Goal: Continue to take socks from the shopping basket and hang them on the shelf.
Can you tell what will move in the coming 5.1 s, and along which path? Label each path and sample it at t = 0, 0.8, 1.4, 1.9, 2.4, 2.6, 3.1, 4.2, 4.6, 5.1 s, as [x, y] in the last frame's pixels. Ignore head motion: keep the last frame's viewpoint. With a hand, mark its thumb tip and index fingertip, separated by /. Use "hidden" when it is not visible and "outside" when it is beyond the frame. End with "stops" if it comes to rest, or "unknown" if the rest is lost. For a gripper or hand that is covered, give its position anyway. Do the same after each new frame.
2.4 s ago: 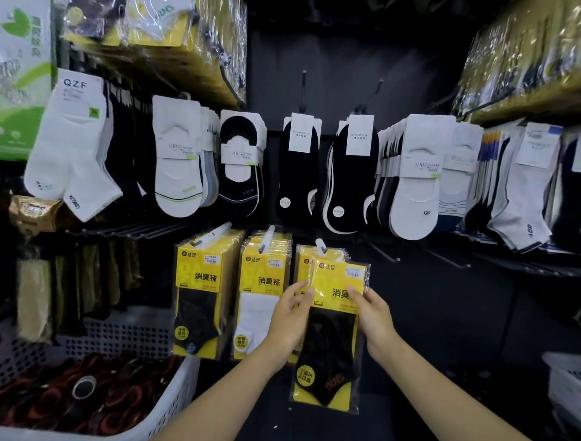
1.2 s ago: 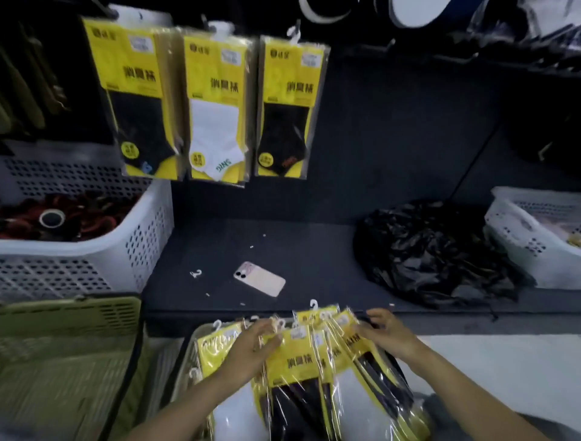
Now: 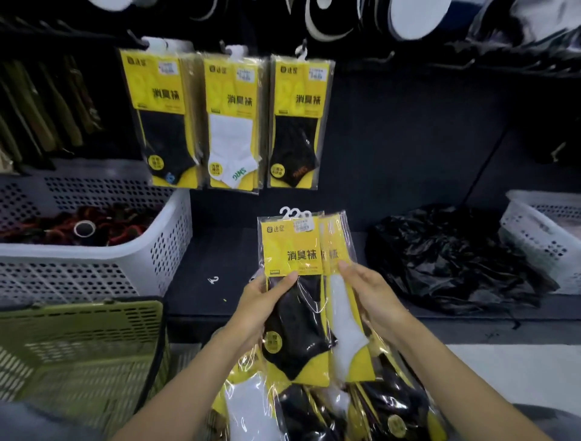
black sock pack with olive logo: [294, 300] [329, 150] [264, 192] [265, 205] [260, 206] [273, 195] [312, 131] [290, 32] [290, 32] hidden
plain black sock pack: hidden [199, 164] [209, 146] [221, 156] [213, 157] [220, 152] [208, 120] [285, 138] [323, 135] [301, 131]
plain black sock pack: hidden hidden hidden hidden hidden hidden hidden [245, 81] [231, 144] [230, 141]
plain white sock pack: [346, 300] [249, 162] [254, 81] [271, 96] [264, 93] [266, 82] [250, 124] [209, 93] [194, 82] [198, 78]
left hand: [298, 277]/[293, 273] [196, 128]/[185, 119] [226, 133]/[220, 130] [239, 144]/[229, 139] [232, 137]/[218, 128] [238, 126]/[224, 118] [216, 92]/[198, 82] [260, 86]/[265, 93] [211, 89]/[216, 85] [213, 88]/[218, 89]
right hand: [339, 262]/[326, 263] [338, 112]/[333, 107] [278, 166]/[281, 152] [278, 114]/[275, 112] [283, 109]/[286, 106] [289, 134]/[287, 134] [317, 65]/[312, 65] [309, 84]/[301, 94] [328, 86]/[322, 80] [315, 113]/[318, 123]

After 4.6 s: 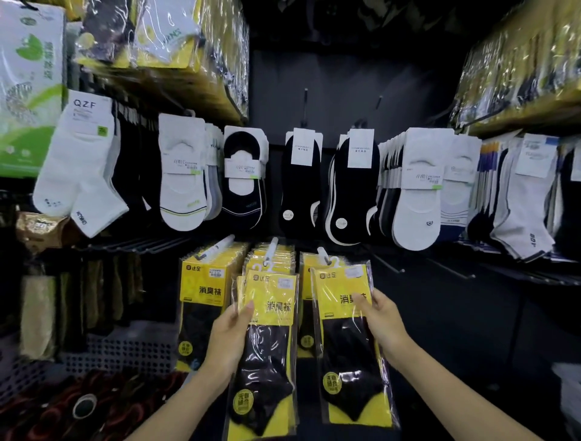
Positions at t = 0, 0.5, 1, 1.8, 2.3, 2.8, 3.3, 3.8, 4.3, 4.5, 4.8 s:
plain black sock pack: [352, 344] [327, 323] [331, 275] [331, 275] hidden hidden hidden hidden hidden hidden hidden
plain black sock pack: [266, 355] [265, 352] [305, 365] [329, 330] [339, 272] hidden hidden hidden hidden hidden hidden
plain white sock pack: [240, 296] [243, 289] [283, 302] [257, 336] [311, 357] [330, 338] [323, 302] [318, 319] stops
left hand: [253, 302]/[258, 298] [254, 300]/[259, 301] [295, 306]/[300, 302] [250, 277]/[242, 304] [302, 295]/[312, 308] [309, 301]/[300, 287] [319, 294]/[300, 278] outside outside outside outside
right hand: [352, 295]/[347, 290] [339, 305]/[342, 312] [329, 315]/[327, 314] [336, 290]/[337, 299] [333, 299]/[326, 301] [338, 286]/[335, 286] [340, 286]/[338, 290] outside outside outside outside

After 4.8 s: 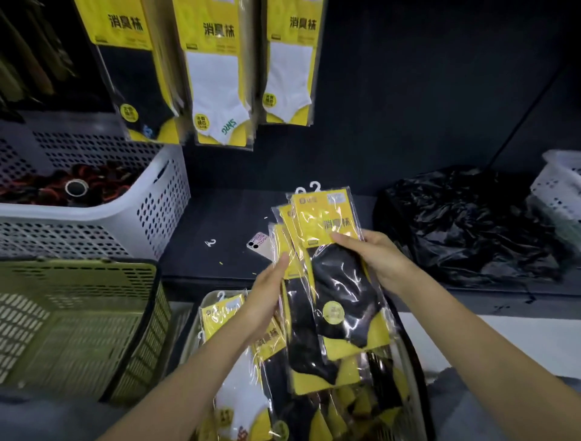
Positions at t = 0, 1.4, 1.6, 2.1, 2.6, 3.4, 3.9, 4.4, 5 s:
black sock pack with red logo: [340, 273] [289, 70] [291, 70] outside outside outside hidden hidden hidden
black sock pack with olive logo: [304, 314] [195, 97] [195, 88] [230, 106] [285, 123] [299, 71] outside outside hidden
black sock pack with olive logo: hidden [124, 21] [125, 11] [165, 31] [202, 123] [193, 120] [256, 136] [309, 78] [295, 70]
black sock pack with red logo: hidden [127, 41] [130, 32] hidden hidden [144, 53] [216, 64] [194, 95] [221, 99]
left hand: [287, 252]/[282, 255] [159, 25]/[146, 20] [163, 26]/[151, 20] [202, 43]/[192, 40] [166, 49]/[162, 38] [166, 38]/[152, 35] [238, 49]/[227, 44] outside/[134, 1] [166, 0]/[174, 8]
right hand: [330, 237]/[329, 238] [312, 27]/[306, 34] [309, 38]/[311, 56] [270, 48]/[265, 61] [306, 68]/[300, 65] [317, 43]/[323, 61] [279, 54]/[275, 62] outside [318, 27]/[323, 39]

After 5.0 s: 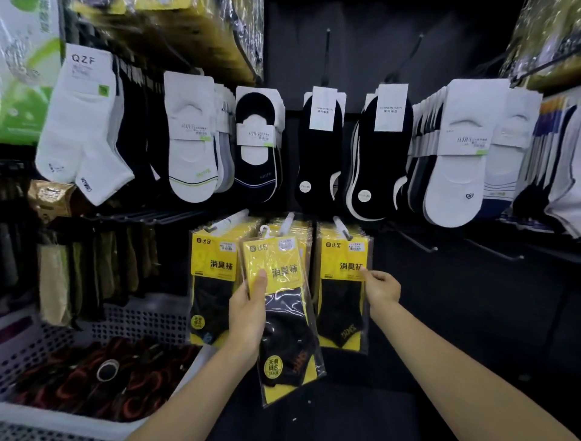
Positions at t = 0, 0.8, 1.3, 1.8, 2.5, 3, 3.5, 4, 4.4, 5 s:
black sock pack with olive logo: [342, 293] [330, 279] hidden hidden hidden hidden hidden hidden hidden hidden
black sock pack with red logo: [281, 318] [361, 327] [342, 295] [336, 281] [336, 281] [336, 281] [336, 281] [336, 281] [336, 281] hidden
white sock pack with red logo: hidden hidden hidden outside outside outside outside outside [372, 358] [344, 310]
plain black sock pack: hidden hidden hidden hidden outside outside outside outside [282, 348] [279, 316]
black sock pack with white lettering: hidden hidden hidden hidden hidden hidden hidden [249, 424] [235, 290] [230, 260]
plain white sock pack: hidden hidden hidden hidden hidden hidden hidden [236, 426] [219, 284] [214, 256]
left hand: [263, 269]/[266, 270] [336, 295]/[334, 287] [331, 277]/[321, 268] [328, 413]/[315, 390] outside outside outside outside [260, 290]/[261, 292] [254, 261]/[251, 288]
right hand: [361, 267]/[365, 272] [383, 283]/[378, 283] [354, 266]/[353, 274] [377, 413]/[378, 409] outside outside outside outside/[366, 434] [389, 298]/[380, 299] [357, 269]/[356, 277]

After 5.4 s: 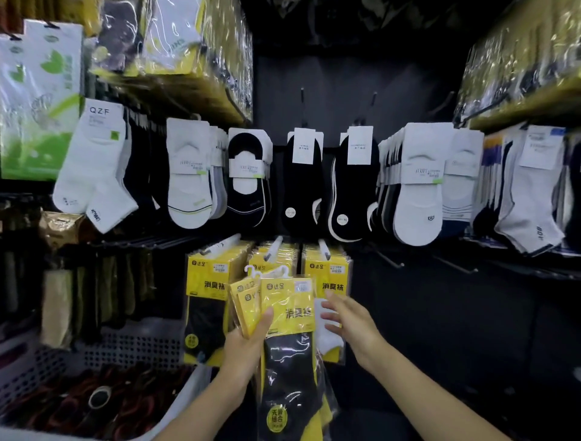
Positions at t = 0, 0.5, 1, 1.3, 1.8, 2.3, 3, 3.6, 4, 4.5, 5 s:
plain black sock pack: [290, 359] [317, 374] [334, 331] [324, 322] [333, 280] [333, 280] hidden hidden hidden hidden hidden
black sock pack with white lettering: [251, 305] [270, 348] [244, 346] [253, 335] [307, 373] [352, 334] [328, 296] [328, 296] hidden hidden hidden
plain white sock pack: [239, 300] [252, 306] [216, 295] [221, 285] [273, 301] [257, 326] [265, 338] [342, 344] [330, 331] [328, 311] [328, 311]
left hand: [269, 305]/[272, 315] [268, 312]/[268, 322] [232, 295]/[230, 309] [240, 289]/[243, 290] [296, 308]/[292, 306] [248, 276]/[241, 304] [256, 284]/[262, 292] [325, 299]/[317, 291] [315, 292]/[299, 282] [314, 345]/[298, 325] outside
right hand: [324, 292]/[321, 297] [337, 314]/[328, 308] [343, 280]/[336, 274] [340, 287]/[341, 291] [327, 303]/[323, 303] [361, 275]/[358, 275] [354, 293]/[356, 299] [359, 302]/[358, 301] [341, 291]/[340, 293] [354, 345]/[358, 347] outside

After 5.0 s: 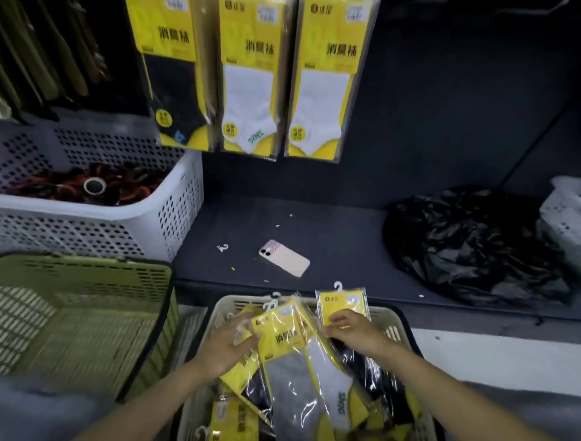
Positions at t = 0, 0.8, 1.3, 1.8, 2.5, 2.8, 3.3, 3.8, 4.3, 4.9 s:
grey sock pack: [292, 377] [283, 333] [307, 283] [334, 264] [329, 262] [356, 236] [441, 107] [411, 106] [448, 35] [448, 35]
white sock pack with green logo: [332, 377] [323, 351] [287, 236] [331, 206] [321, 194] [335, 179] [306, 84] [319, 86] [379, 129] [429, 112]
grey sock pack: hidden hidden [266, 230] [301, 196] [288, 191] [299, 169] [255, 10] [262, 8] [336, 47] [326, 93]
left hand: [261, 333]/[263, 321] [283, 307]/[286, 308] [310, 265]/[299, 256] [336, 231]/[328, 229] [327, 221]/[324, 221] [331, 178]/[331, 194] [283, 19]/[279, 56] [291, 13]/[285, 35] [374, 44]/[360, 66] [309, 7]/[304, 53]
right hand: [320, 328]/[326, 320] [303, 295]/[302, 289] [325, 250]/[328, 242] [404, 188]/[395, 185] [396, 193]/[388, 191] [400, 188]/[390, 182] [474, 27]/[470, 25] [437, 54]/[432, 71] [411, 63]/[396, 84] [455, 51]/[448, 54]

